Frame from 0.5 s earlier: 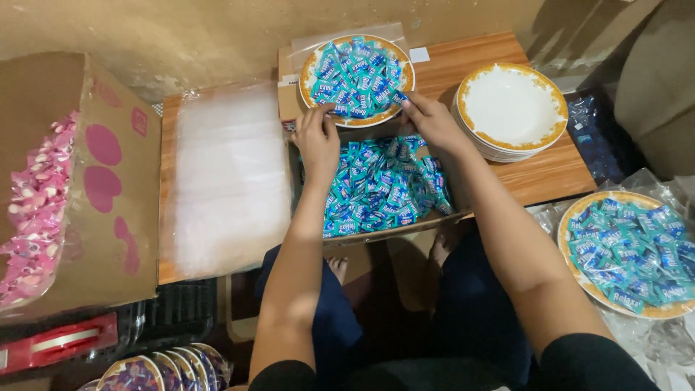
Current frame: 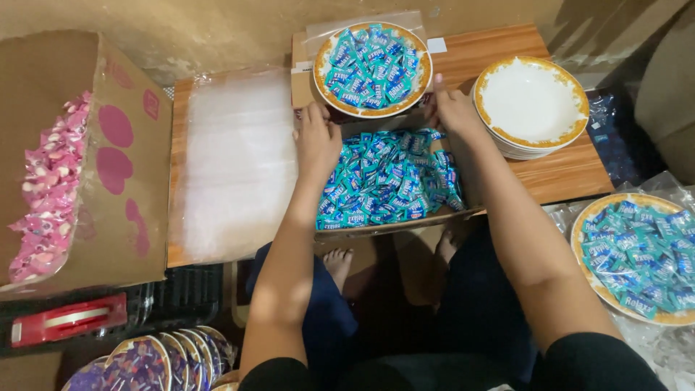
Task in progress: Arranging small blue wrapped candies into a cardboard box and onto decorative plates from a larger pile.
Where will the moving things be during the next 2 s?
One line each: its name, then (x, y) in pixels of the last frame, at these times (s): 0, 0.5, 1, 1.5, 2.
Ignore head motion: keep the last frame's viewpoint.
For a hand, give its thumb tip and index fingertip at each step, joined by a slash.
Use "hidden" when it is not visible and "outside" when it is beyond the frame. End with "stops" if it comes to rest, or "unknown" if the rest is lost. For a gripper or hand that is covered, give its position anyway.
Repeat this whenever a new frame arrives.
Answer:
blue wrapped candy: hidden hidden (351, 151) (351, 111) (363, 101)
blue wrapped candy: hidden hidden (400, 144) (405, 119) (402, 103)
left hand: (331, 124)/(328, 118) (351, 181)/(354, 170) (350, 160)/(357, 144) (348, 119)/(349, 106) (373, 102)/(369, 92)
right hand: (435, 76)/(426, 119) (414, 191)/(410, 165) (397, 159)/(396, 153) (408, 135)/(415, 126) (407, 103)/(411, 104)

